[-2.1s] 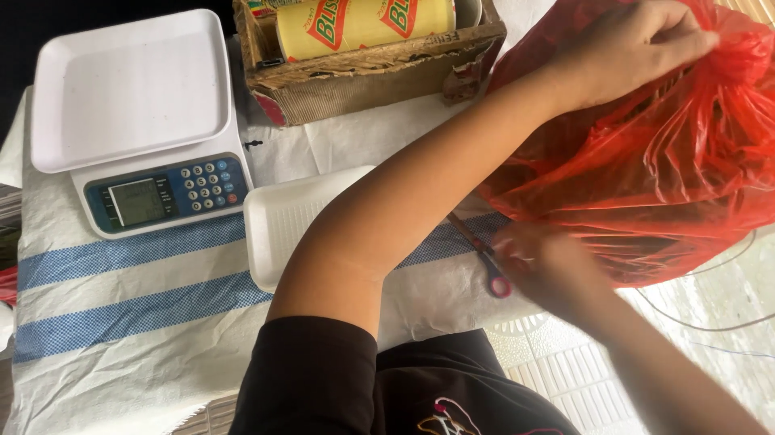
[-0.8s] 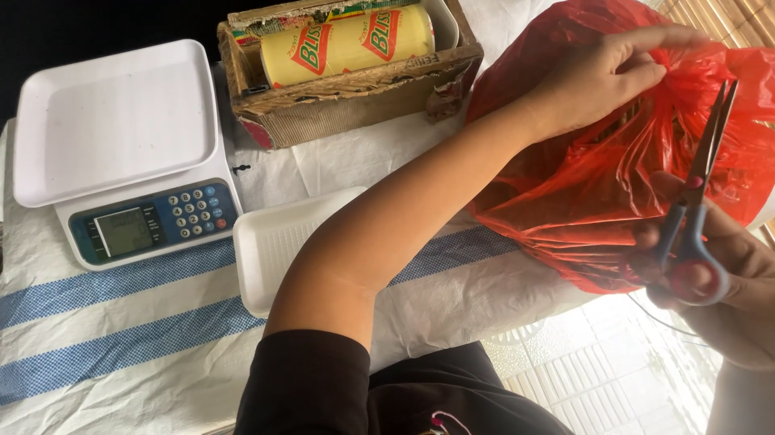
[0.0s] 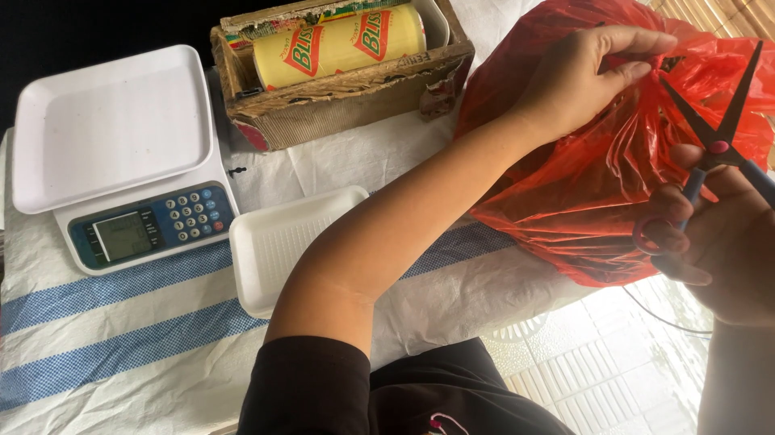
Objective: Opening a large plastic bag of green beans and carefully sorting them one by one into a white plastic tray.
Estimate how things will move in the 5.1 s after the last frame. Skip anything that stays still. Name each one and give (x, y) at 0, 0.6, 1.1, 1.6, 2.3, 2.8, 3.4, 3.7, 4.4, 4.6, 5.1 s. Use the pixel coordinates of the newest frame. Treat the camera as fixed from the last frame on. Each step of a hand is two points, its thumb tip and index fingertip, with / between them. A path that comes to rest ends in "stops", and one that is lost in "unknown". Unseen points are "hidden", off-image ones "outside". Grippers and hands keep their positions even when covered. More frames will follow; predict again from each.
scissors with blue and pink handles: (719, 149) (716, 149) (712, 145) (709, 144) (705, 142) (695, 132) (687, 134) (699, 125) (694, 125) (693, 123) (694, 130)
left hand: (652, 67)/(677, 41) (659, 73)/(676, 40) (656, 55)/(668, 44) (648, 55)/(662, 42) (647, 56)/(659, 42) (643, 56)/(657, 41) (638, 62)/(637, 28) (638, 48)/(636, 20) (626, 53)/(630, 26) (636, 60)/(635, 27) (649, 66)/(644, 23)
right hand: (726, 185)/(679, 154) (737, 182)/(677, 157) (726, 173)/(677, 153) (736, 173)/(679, 151) (738, 173)/(675, 148) (773, 176)/(653, 134) outside/(654, 138) outside/(674, 124) (772, 172)/(684, 128) (766, 172)/(683, 123) (756, 191)/(686, 132)

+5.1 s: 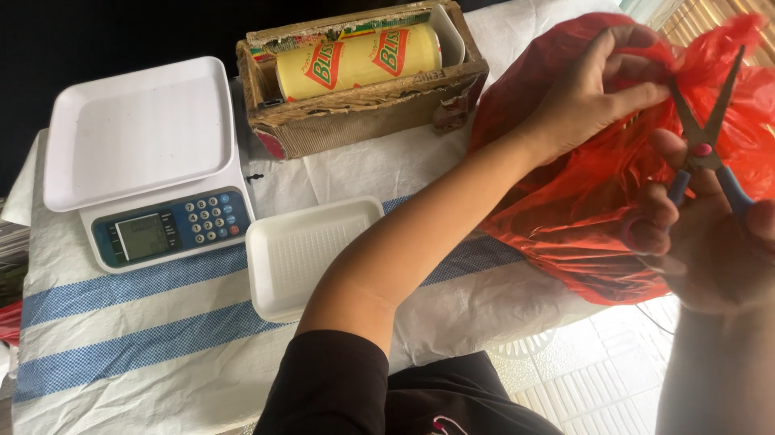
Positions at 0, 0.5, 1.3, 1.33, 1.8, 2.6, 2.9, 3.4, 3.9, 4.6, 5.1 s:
red plastic bag of green beans: (612, 163) (632, 163) (650, 163) (648, 162) (626, 160) (617, 160) (617, 160) (620, 164) (615, 166) (609, 163) (599, 170)
scissors with blue and pink handles: (702, 151) (473, 271) (475, 264) stops
left hand: (659, 88)/(653, 46) (655, 72)/(663, 26) (661, 70)/(652, 68) (661, 70)/(655, 68) (632, 64)/(655, 54) (658, 71)/(617, 88) (653, 76)/(620, 87) (653, 71)/(616, 85) (672, 78)/(620, 92) (652, 76)/(619, 87) (668, 65)/(623, 70)
right hand: (765, 211)/(696, 152) (500, 327)/(477, 287) (526, 263)/(494, 268) (523, 220)/(490, 229) (680, 62)/(670, 59) (666, 55)/(693, 86) (643, 68)/(681, 97) (678, 86)/(671, 72) (658, 96)/(665, 87) (655, 72)/(682, 93) (681, 75)/(668, 67)

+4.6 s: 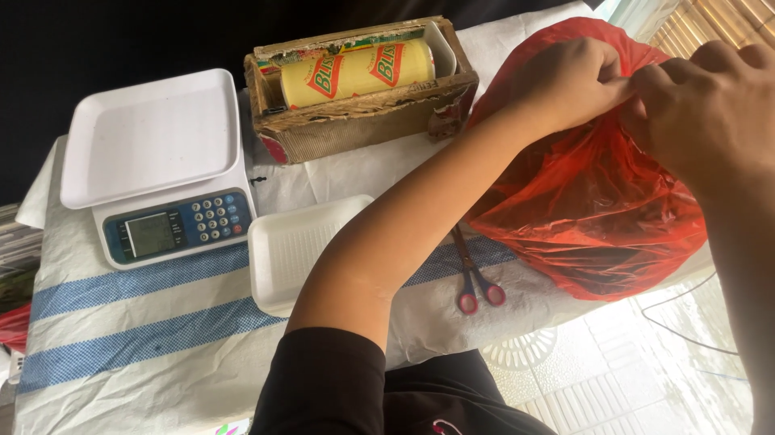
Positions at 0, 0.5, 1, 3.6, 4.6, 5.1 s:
red plastic bag of green beans: (596, 167) (586, 173) (586, 170) (606, 181) (603, 177) (603, 163)
left hand: (632, 85)/(601, 96) (644, 75)/(605, 80) (645, 83)/(598, 83) (515, 98)/(554, 53) (479, 131)/(486, 137) (519, 34)/(515, 38)
right hand: (636, 83)/(661, 102) (659, 85)/(647, 78) (660, 80)/(650, 88) outside (743, 218)/(721, 190) outside

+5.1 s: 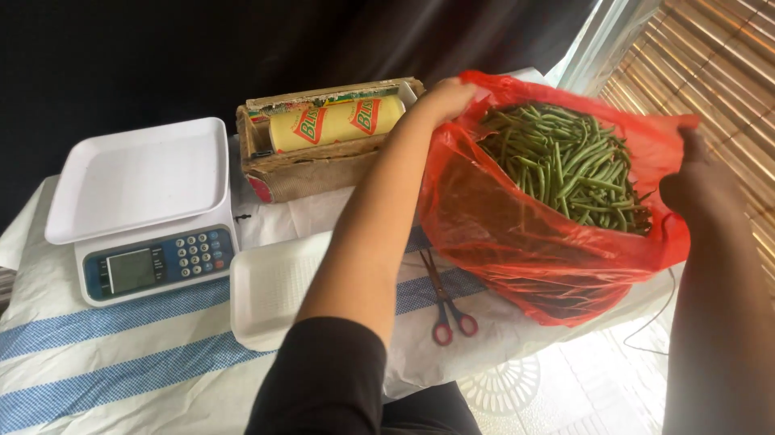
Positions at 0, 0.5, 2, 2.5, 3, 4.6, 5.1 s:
stack of white trays: (291, 290) (291, 290) (335, 259) (339, 237) stops
left hand: (474, 91)/(473, 95) (321, 131)/(330, 131) (309, 317)/(278, 279) (312, 280)/(310, 268) (409, 281)/(418, 265) (409, 303)/(422, 298) (385, 309)/(394, 298)

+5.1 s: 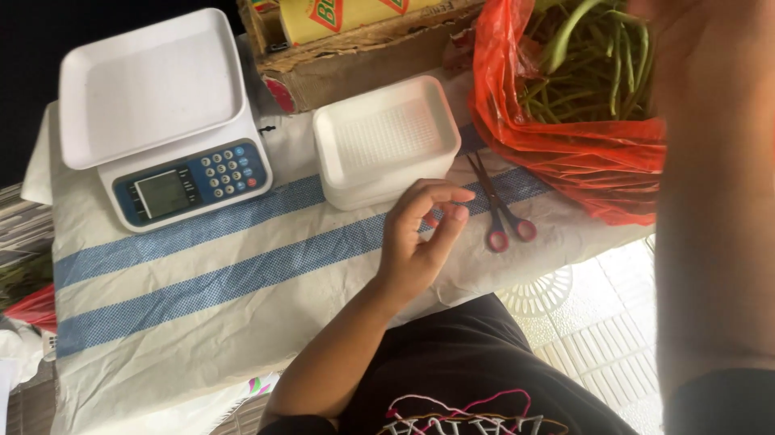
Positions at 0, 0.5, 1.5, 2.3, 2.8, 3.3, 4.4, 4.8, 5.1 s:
small bunch of green beans: hidden (425, 175) (348, 221) (327, 127) outside (512, 40) (439, 46) outside outside
left hand: (466, 210)/(474, 198) (424, 181)/(431, 161) (338, 222)/(351, 218) (320, 118)/(333, 127) (543, 7)/(540, 20) (551, 7)/(540, 7) (439, 35)/(434, 51) outside outside

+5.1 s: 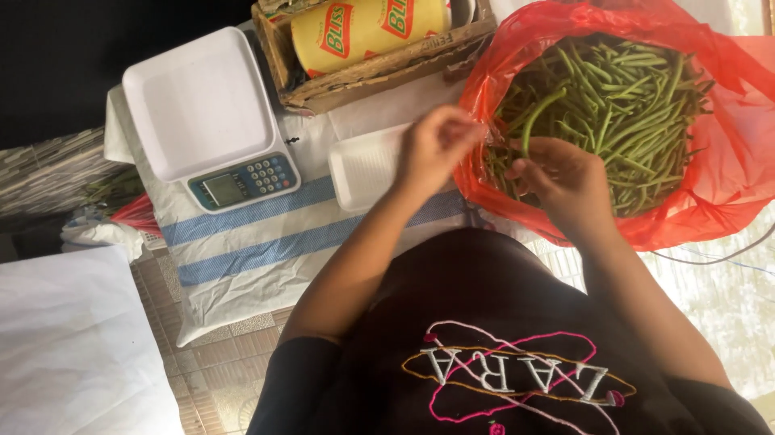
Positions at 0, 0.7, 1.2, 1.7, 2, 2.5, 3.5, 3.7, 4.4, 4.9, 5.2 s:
long green bean: hidden hidden hidden (704, 76) (587, 135) (735, 107) hidden hidden hidden hidden hidden
left hand: (477, 129)/(467, 128) (423, 156)/(417, 160) (496, 148)/(496, 130) (484, 148)/(487, 111) (534, 164)/(531, 129) (503, 206)/(529, 188) (484, 184)/(463, 131) (478, 174)/(477, 142) (463, 169)/(469, 129) (467, 164)/(475, 148) (463, 169)/(475, 158)
right hand: (524, 160)/(520, 146) (677, 136)/(688, 118) (560, 60)/(559, 63) (752, 59)/(756, 58) (666, 111)/(679, 106) (735, 124)/(745, 133) (662, 156)/(675, 114) (591, 167)/(623, 122) (507, 205)/(503, 177) (638, 121)/(633, 120) (613, 136)/(596, 134)

